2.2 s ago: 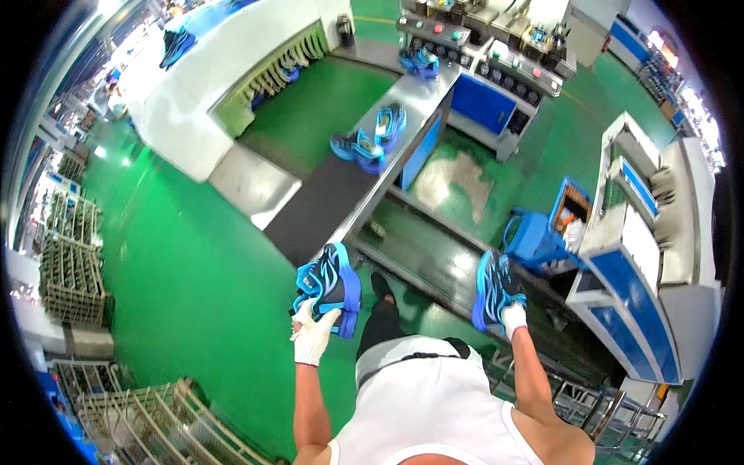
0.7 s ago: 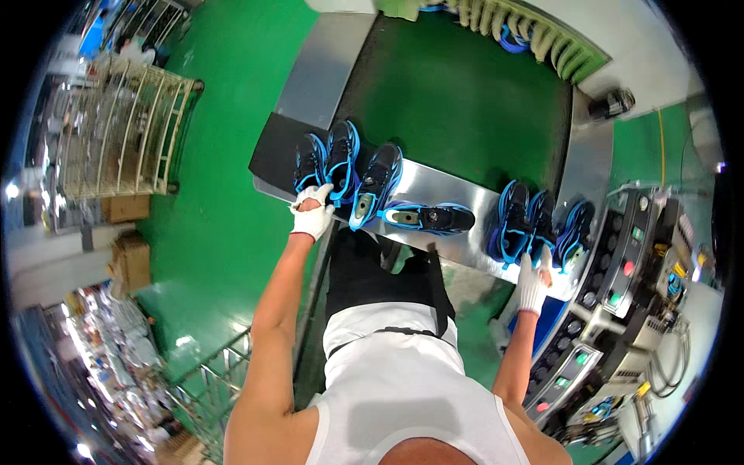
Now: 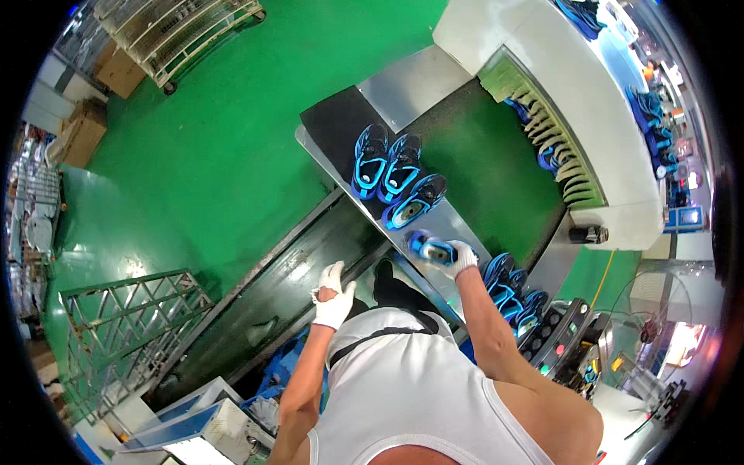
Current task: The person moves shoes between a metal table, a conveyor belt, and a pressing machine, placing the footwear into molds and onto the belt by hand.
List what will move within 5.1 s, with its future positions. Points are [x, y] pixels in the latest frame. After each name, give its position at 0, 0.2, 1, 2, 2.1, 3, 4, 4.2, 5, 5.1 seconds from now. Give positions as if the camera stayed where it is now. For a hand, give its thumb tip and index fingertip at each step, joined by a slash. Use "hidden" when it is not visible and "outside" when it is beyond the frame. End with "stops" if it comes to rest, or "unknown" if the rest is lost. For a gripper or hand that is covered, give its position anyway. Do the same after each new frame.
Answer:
black and blue sneaker: [370, 160] [370, 160] [370, 160] [370, 160] [370, 160] [370, 160] [282, 432] outside outside outside
black and blue sneaker: [400, 166] [400, 166] [428, 166] outside outside outside outside outside hidden hidden
black and blue sneaker with last: [416, 201] [416, 201] [416, 201] [416, 201] [416, 201] [422, 200] [353, 312] [298, 405] outside outside
black and blue sneaker with last: [435, 249] [471, 254] [486, 249] outside outside outside outside outside outside hidden
left hand: [352, 283]/[340, 262] [369, 256]/[363, 232] [422, 175]/[409, 161] outside outside [341, 336]/[319, 320] [340, 418]/[328, 425] outside outside outside
right hand: [431, 265]/[438, 251] [468, 250]/[473, 248] [459, 270]/[482, 259] outside outside/[241, 456] [407, 197]/[434, 200] [404, 306]/[398, 288] [350, 389]/[331, 376] [241, 463]/[241, 456] outside

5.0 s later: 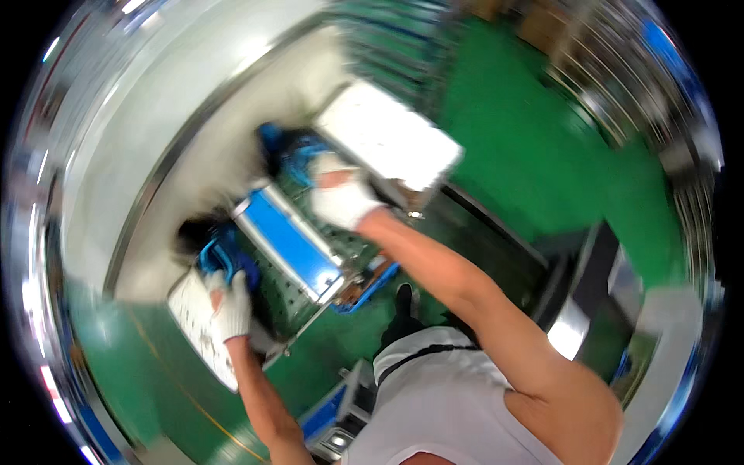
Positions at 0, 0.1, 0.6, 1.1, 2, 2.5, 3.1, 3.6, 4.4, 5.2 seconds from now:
black and blue sneaker: [221, 253] [204, 251] hidden hidden hidden hidden [193, 227] [193, 227] [193, 227] hidden
black and blue sneaker: [535, 393] [535, 393] [535, 393] [535, 392] [560, 344] [558, 353] [491, 314] [389, 283] [337, 185] [337, 185]
black and blue sneaker: [523, 413] [523, 413] [523, 413] [519, 410] [519, 396] [519, 396] [519, 396] [519, 396] hidden [523, 395]
black and blue sneaker with last: [305, 160] [265, 147] [266, 147] [266, 147] [266, 147] [266, 147] [266, 147] [266, 147] [266, 147] hidden
black and blue sneaker: hidden hidden hidden hidden hidden hidden [566, 345] [521, 330] [282, 336] hidden
left hand: [240, 273]/[225, 273] [212, 258]/[196, 257] [329, 252]/[311, 227] [511, 391]/[518, 391] [540, 358]/[543, 346] [536, 371]/[540, 358] [485, 342]/[483, 331] [405, 314]/[389, 294] [237, 361]/[210, 353] [492, 343]/[500, 330]
right hand: [317, 192]/[325, 192] [265, 176]/[278, 167] [518, 329]/[525, 321] [505, 407]/[515, 410] [635, 419]/[633, 424] unknown

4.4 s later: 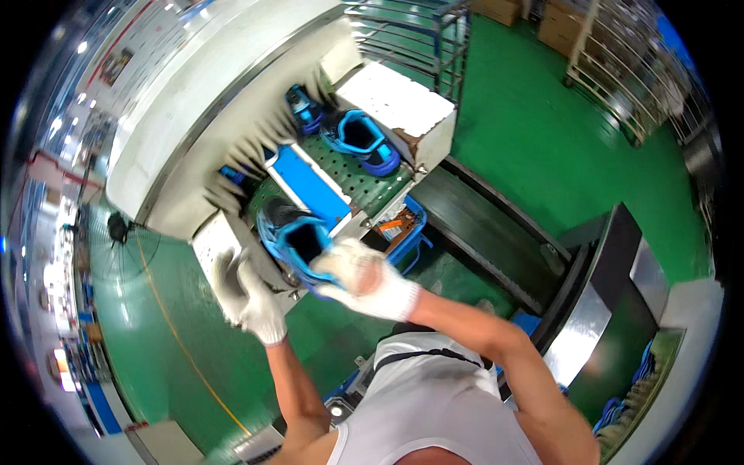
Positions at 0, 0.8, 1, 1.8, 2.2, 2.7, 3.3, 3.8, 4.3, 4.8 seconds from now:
black and blue sneaker: hidden [541, 394] [526, 392] [587, 329] [570, 324] [574, 313] [578, 299] [579, 304] [462, 268] [288, 247]
black and blue sneaker: [296, 242] hidden hidden hidden hidden hidden hidden [245, 175] stops
black and blue sneaker: hidden hidden hidden hidden hidden [658, 346] [611, 337] [600, 335] [582, 293] [388, 176]
left hand: [249, 260]/[227, 250] [506, 309]/[515, 297] [534, 362]/[543, 360] [577, 344]/[581, 340] [564, 334]/[569, 334] [584, 328]/[590, 327] [565, 324]/[576, 309] [565, 336]/[567, 320] [476, 329]/[450, 315] [326, 271]/[297, 270]
right hand: [324, 289]/[323, 270] [529, 387]/[543, 389] [513, 393]/[518, 395] unknown

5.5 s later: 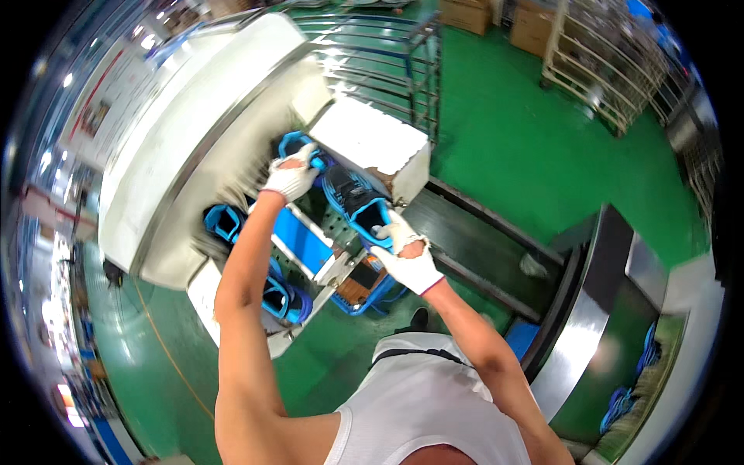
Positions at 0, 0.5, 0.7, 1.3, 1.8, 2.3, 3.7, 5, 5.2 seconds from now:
black and blue sneaker: [300, 151] [291, 163] [288, 159] [279, 157] stops
black and blue sneaker: [357, 206] [356, 212] [347, 207] [297, 187] stops
black and blue sneaker with last: [618, 408] [618, 408] [618, 408] [618, 408] [618, 408] [618, 408] outside outside [564, 410]
left hand: [313, 171]/[313, 146] [297, 180]/[295, 160] [296, 179]/[292, 155] [402, 250]/[428, 224] [519, 385]/[530, 377] [569, 388]/[578, 387] outside [559, 460]/[573, 458] [564, 412]/[581, 404]
right hand: [377, 250]/[382, 231] [374, 252]/[380, 238] [358, 252]/[363, 231] [410, 281]/[431, 249] [524, 409]/[525, 415] [447, 444]/[438, 449] outside outside outside

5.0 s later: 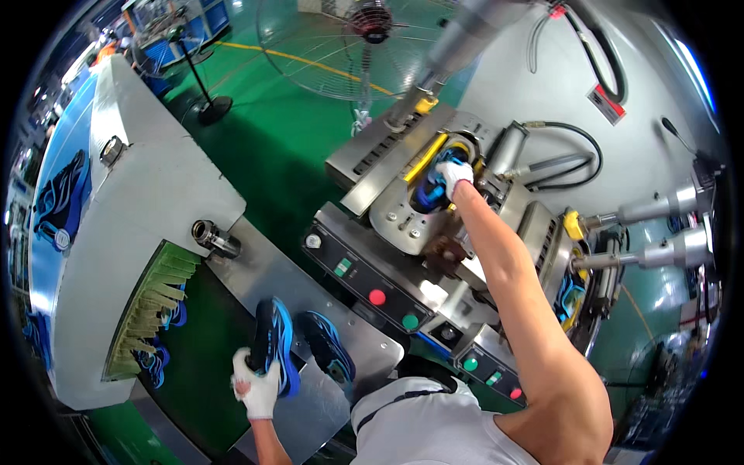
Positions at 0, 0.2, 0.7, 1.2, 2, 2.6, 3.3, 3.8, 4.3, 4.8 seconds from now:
black and blue sneaker with last: [325, 345] [325, 345] [325, 345] [331, 346] [467, 461] outside outside stops
black and blue sneaker with last: [274, 344] [276, 401] [290, 401] [277, 411] [452, 436] outside outside outside stops
black and blue sneaker with last: [439, 180] [425, 183] [406, 213] [406, 213] hidden hidden hidden hidden hidden hidden
left hand: [275, 368]/[248, 353] [281, 411]/[257, 410] [321, 408]/[295, 410] [300, 418]/[286, 411] [415, 445]/[420, 427] outside outside outside outside outside
right hand: [434, 162]/[436, 161] [422, 160]/[429, 162] [423, 236]/[437, 197] [340, 359]/[348, 334] outside outside outside outside outside outside

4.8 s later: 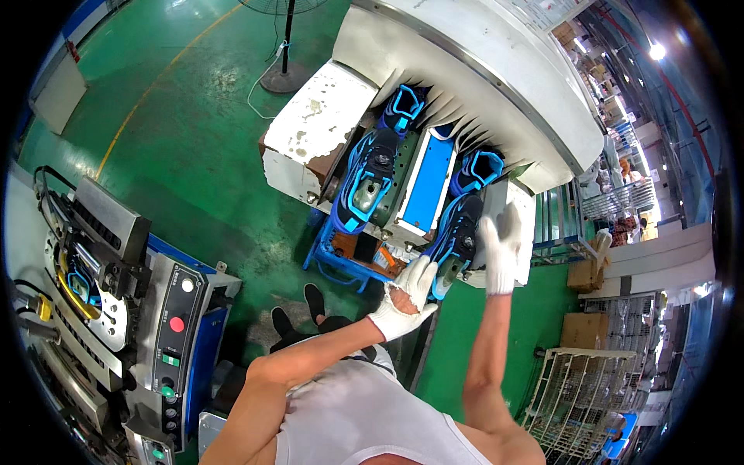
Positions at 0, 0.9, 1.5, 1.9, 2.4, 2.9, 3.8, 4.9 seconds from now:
black and blue sneaker with last: [453, 242] [457, 247] [459, 236] [462, 222] [464, 230] [464, 230] hidden hidden
black and blue sneaker: [477, 171] [486, 165] [483, 155] [483, 155] [484, 160] [482, 158] hidden hidden
left hand: [434, 306]/[433, 265] [435, 291]/[435, 253] [437, 278]/[439, 248] [352, 302]/[337, 274] [259, 374]/[232, 364] [272, 373]/[248, 367] [279, 381]/[263, 384] outside
right hand: [481, 219]/[508, 204] [478, 172]/[490, 169] [468, 216]/[471, 204] [483, 194]/[486, 190] [475, 145]/[477, 145] [479, 147]/[480, 143] [349, 250]/[350, 215] outside/[255, 463]

